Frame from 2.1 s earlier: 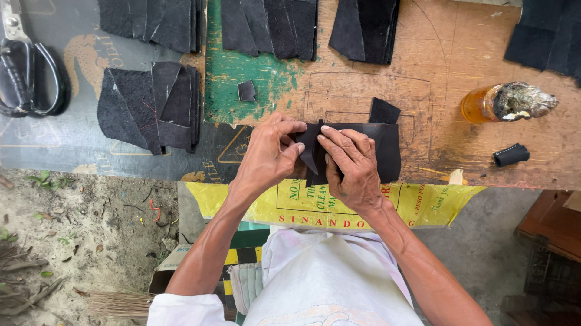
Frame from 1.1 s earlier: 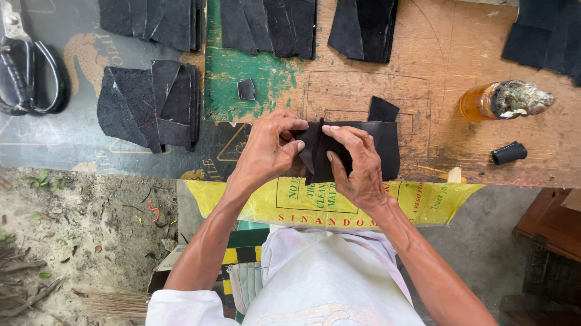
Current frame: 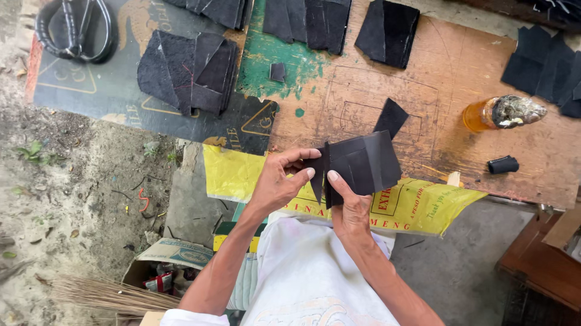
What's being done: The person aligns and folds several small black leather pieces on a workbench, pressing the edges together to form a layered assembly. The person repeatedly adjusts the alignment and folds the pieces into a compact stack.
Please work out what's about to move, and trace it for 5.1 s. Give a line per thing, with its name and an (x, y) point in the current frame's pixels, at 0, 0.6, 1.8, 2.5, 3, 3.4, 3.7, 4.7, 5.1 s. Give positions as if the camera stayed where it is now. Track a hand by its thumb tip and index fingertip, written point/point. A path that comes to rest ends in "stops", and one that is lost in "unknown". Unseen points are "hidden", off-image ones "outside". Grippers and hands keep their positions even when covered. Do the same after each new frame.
black leather patchwork panel: (354, 167) (363, 183) (365, 178) (364, 178) (370, 177) (367, 178) (372, 174) (367, 171) (372, 164)
left hand: (312, 172)/(317, 155) (321, 178)/(319, 164) (327, 178)/(328, 158) (327, 178)/(328, 158) (330, 175)/(326, 159) (330, 162)/(315, 164) (334, 178)/(328, 167) (334, 175)/(331, 153) (334, 180)/(337, 150)
right hand: (331, 177)/(344, 162) (331, 190)/(349, 180) (341, 186)/(359, 171) (341, 185)/(356, 172) (339, 186)/(351, 177) (335, 188)/(348, 177) (351, 181)/(368, 168) (344, 187)/(360, 167) (348, 182)/(366, 161)

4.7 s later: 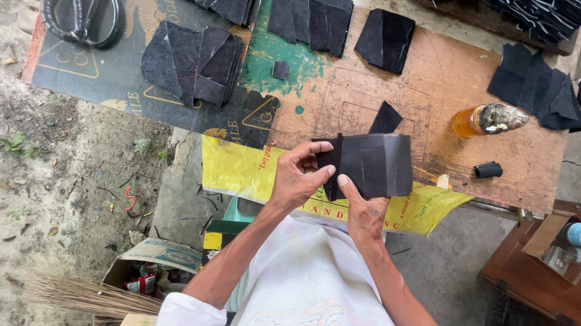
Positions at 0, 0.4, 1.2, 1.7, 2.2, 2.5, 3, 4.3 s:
black leather patchwork panel: (364, 166) (369, 159) stops

